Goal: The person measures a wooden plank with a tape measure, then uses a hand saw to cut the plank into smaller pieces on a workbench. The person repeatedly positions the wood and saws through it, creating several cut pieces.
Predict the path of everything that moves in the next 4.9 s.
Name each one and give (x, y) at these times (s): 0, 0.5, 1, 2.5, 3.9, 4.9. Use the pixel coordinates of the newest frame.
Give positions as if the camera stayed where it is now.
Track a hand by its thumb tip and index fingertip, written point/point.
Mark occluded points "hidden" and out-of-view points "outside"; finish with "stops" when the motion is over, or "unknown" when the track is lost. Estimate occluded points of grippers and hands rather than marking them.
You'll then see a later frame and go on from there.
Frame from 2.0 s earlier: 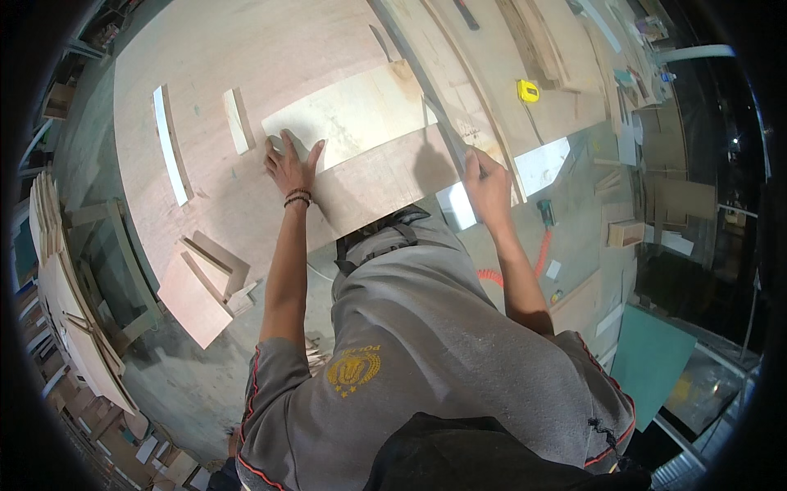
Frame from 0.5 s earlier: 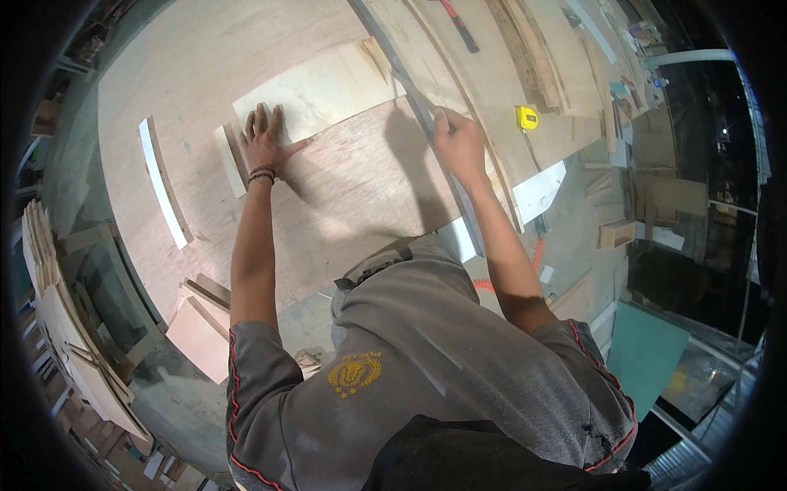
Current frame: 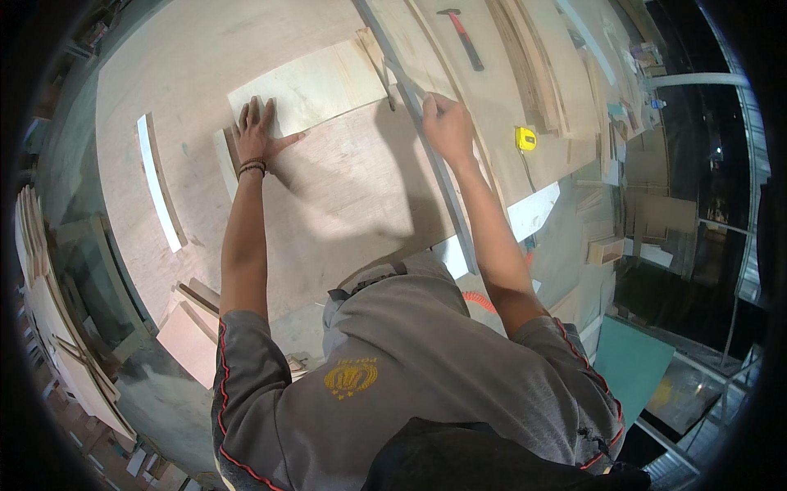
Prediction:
pale plywood board: (307, 88) (296, 106) (295, 173) (358, 166) (331, 111) (324, 92)
long thin metal blade: (409, 85) (367, 29) (281, 97) (458, 199) (430, 130) (422, 105)
short plywood strip: (373, 55) (339, 20) (240, 97) (220, 142) stops
left hand: (302, 137)/(272, 98) (290, 157)/(261, 119) (297, 221)/(262, 186) (349, 216)/(323, 181) (326, 160)/(300, 122) (316, 138)/(292, 102)
right hand: (428, 98)/(426, 100) (382, 37)/(380, 44) (306, 104)/(307, 104) (480, 227)/(476, 220) (452, 149)/(448, 145) (442, 123)/(438, 122)

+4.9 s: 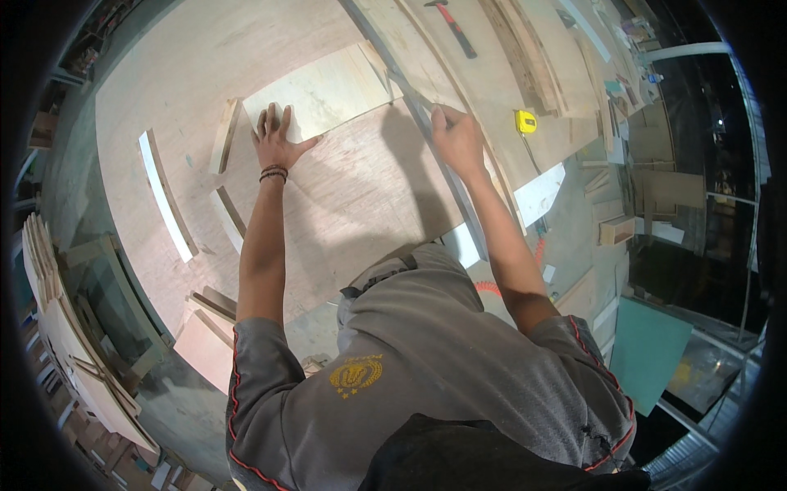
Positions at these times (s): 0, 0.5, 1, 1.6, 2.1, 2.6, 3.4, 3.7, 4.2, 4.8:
pale plywood board: (317, 93) (307, 91) (302, 136) (362, 203) (379, 186) (374, 182) (350, 138) (342, 121) (330, 105) (321, 90)
long thin metal blade: (414, 95) (398, 66) (344, 26) (371, 177) (475, 204) (469, 205) (443, 153) (434, 133) (424, 113) (413, 95)
short plywood strip: hidden (362, 43) (320, 17) (244, 132) stops
left hand: (315, 139)/(287, 106) (303, 135)/(277, 104) (303, 188)/(272, 156) (373, 252)/(341, 222) (383, 235)/(355, 202) (382, 229)/(352, 198) (354, 184)/(327, 150) (346, 167)/(319, 134) (335, 150)/(308, 118) (325, 133)/(298, 101)
right hand: (437, 110)/(433, 111) (419, 77)/(416, 82) (353, 33)/(353, 37) (407, 197)/(402, 188) (498, 233)/(493, 228) (493, 237)/(490, 233) (468, 176)/(465, 170) (459, 154)/(457, 151) (446, 130)/(444, 128) (432, 104)/(428, 109)

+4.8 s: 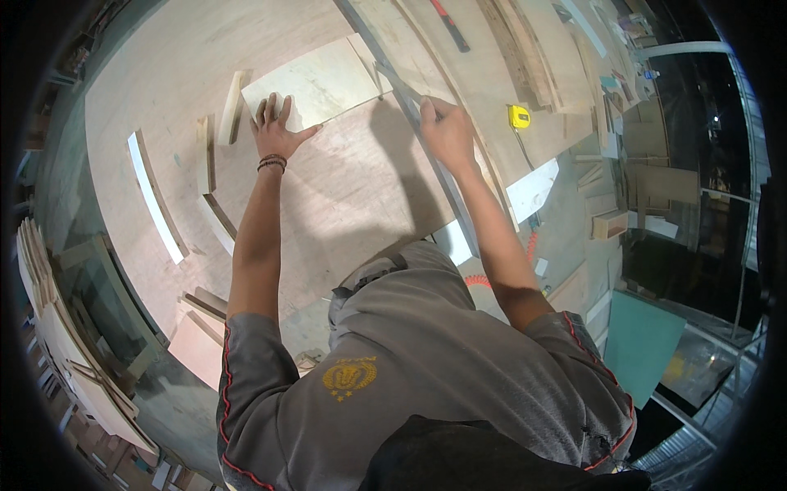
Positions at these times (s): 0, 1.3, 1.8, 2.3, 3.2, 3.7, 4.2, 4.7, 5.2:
pale plywood board: (312, 85) (345, 204) (374, 179) (370, 170) (345, 124) (334, 110) (322, 93) (318, 83) (302, 94)
long thin metal blade: (406, 91) (331, 139) (462, 195) (458, 191) (431, 137) (421, 118) (410, 97) (404, 85) (381, 45)
short plywood strip: (370, 63) (231, 120) stops
short plywood strip: hidden hidden hidden hidden hidden hidden hidden (370, 63) (348, 33)
left hand: (316, 128)/(289, 96) (358, 249)/(330, 218) (382, 225)/(359, 194) (376, 217)/(354, 185) (353, 169)/(329, 136) (342, 153)/(320, 120) (332, 135)/(310, 103) (327, 124)/(304, 93) (307, 136)/(286, 104)
right hand: (426, 101)/(421, 105) (363, 153)/(362, 145) (488, 224)/(484, 221) (486, 221)/(481, 219) (457, 161)/(455, 158) (445, 140)/(442, 140) (434, 113)/(433, 112) (427, 97)/(425, 98) (401, 53)/(401, 61)

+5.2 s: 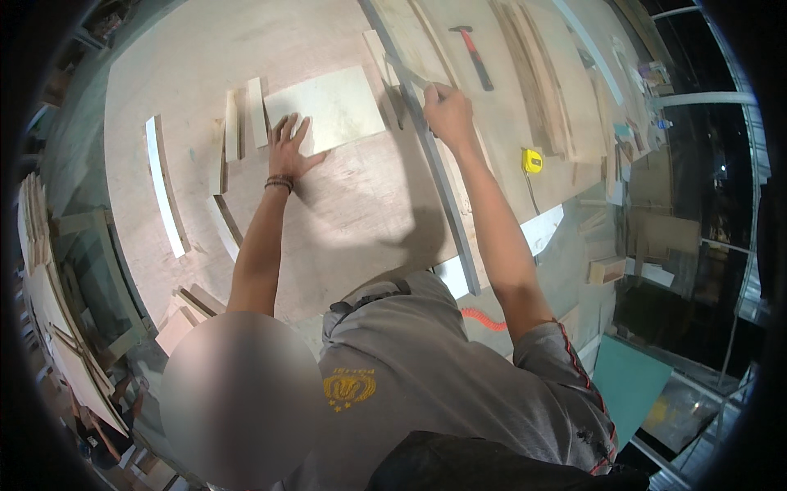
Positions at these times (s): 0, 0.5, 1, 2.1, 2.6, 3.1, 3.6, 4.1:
pale plywood board: (326, 110) (332, 206) (363, 219) (383, 177) (371, 149) (361, 122) (354, 103) (333, 103)
long thin metal blade: (411, 76) (342, 53) (368, 165) (461, 215) (450, 181) (440, 152) (433, 128) (410, 79)
short plywood strip: (380, 58) (320, 48) (263, 115) stops
short plywood strip: hidden hidden hidden hidden hidden hidden (403, 95) (381, 58)
left hand: (325, 153)/(309, 118) (340, 255)/(317, 222) (370, 262)/(351, 229) (388, 223)/(371, 188) unknown
right hand: (430, 87)/(427, 95) (360, 61)/(359, 66) (408, 196)/(405, 187) (482, 246)/(479, 241) (472, 211)/(468, 205) (461, 173)/(458, 168) (450, 146)/(447, 142) (427, 92)/(424, 97)

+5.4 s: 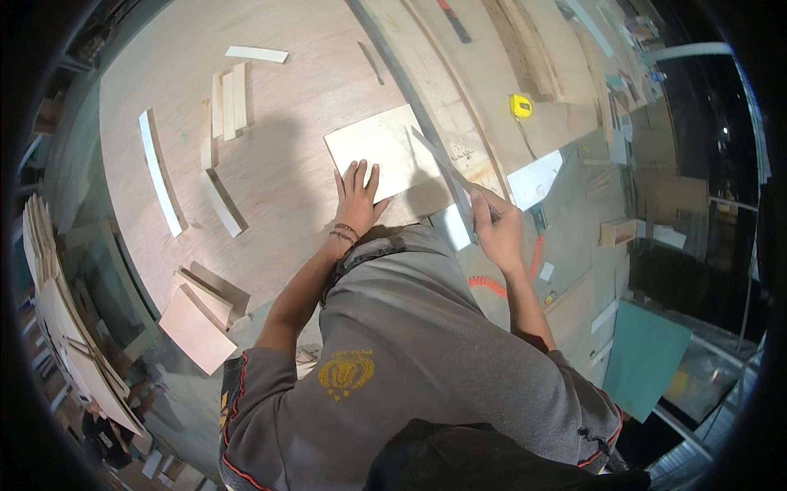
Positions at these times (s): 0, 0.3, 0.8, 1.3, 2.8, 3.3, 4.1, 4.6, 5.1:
pale plywood board: (381, 152) (383, 147) (370, 126) (362, 109) (335, 67) (314, 70) (318, 163) (366, 167) (385, 143)
long thin metal blade: (446, 164) (455, 175) (443, 145) (431, 123) (402, 74) (382, 43) (276, 53) (419, 151) (460, 183)
short plywood strip: hidden hidden hidden hidden (371, 51) (356, 27) (260, 51) (267, 51) (267, 51)
left hand: (389, 200)/(376, 167) (392, 194)/(378, 162) (380, 167)/(367, 136) (373, 151)/(359, 119) (348, 101)/(334, 73) (326, 104)/(312, 76) (331, 220)/(323, 197) (362, 212)/(345, 177) (394, 189)/(369, 160)
right hand: (473, 194)/(470, 192) (477, 205)/(476, 200) (468, 172)/(465, 168) (457, 148)/(455, 145) (421, 85)/(420, 87) (400, 50)/(400, 54) (299, 56)/(302, 62) (451, 175)/(448, 171) (485, 214)/(480, 211)

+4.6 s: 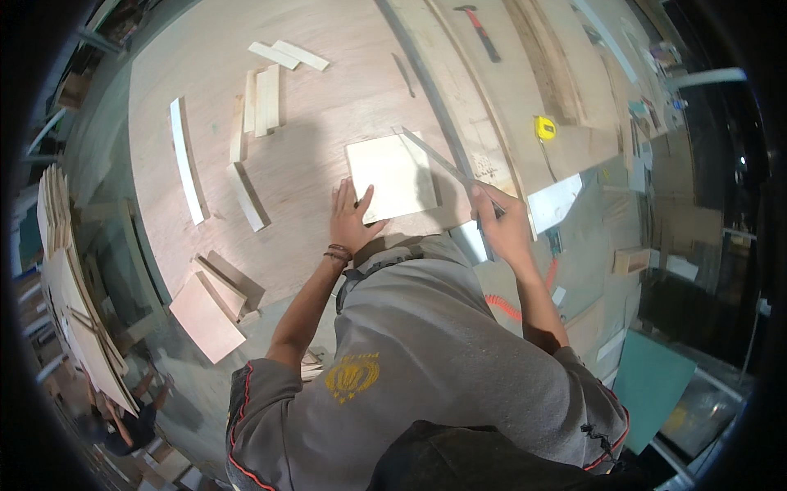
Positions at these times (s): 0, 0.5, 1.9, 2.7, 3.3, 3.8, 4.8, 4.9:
pale plywood board: (391, 177) (411, 155) (390, 104) (377, 77) (359, 74) (338, 129) (343, 196) (343, 197)
long thin metal blade: (445, 164) (481, 199) (456, 135) (441, 102) (418, 53) (368, 26) (291, 70) (283, 77)
short plywood strip: hidden hidden hidden (409, 62) (390, 29) (346, 14) (287, 50) (285, 51)
left hand: (384, 220)/(370, 184) (416, 200)/(394, 169) (391, 144)/(374, 115) (378, 113)/(361, 85) (356, 108)/(342, 80) (342, 173)/(322, 142) (355, 241)/(331, 213) (355, 240)/(332, 213)
right hand: (474, 190)/(471, 186) (504, 230)/(498, 227) (478, 161)/(476, 159) (460, 119)/(458, 116) (433, 64)/(431, 68) (382, 32)/(379, 38) (313, 79)/(314, 80) (304, 84)/(305, 86)

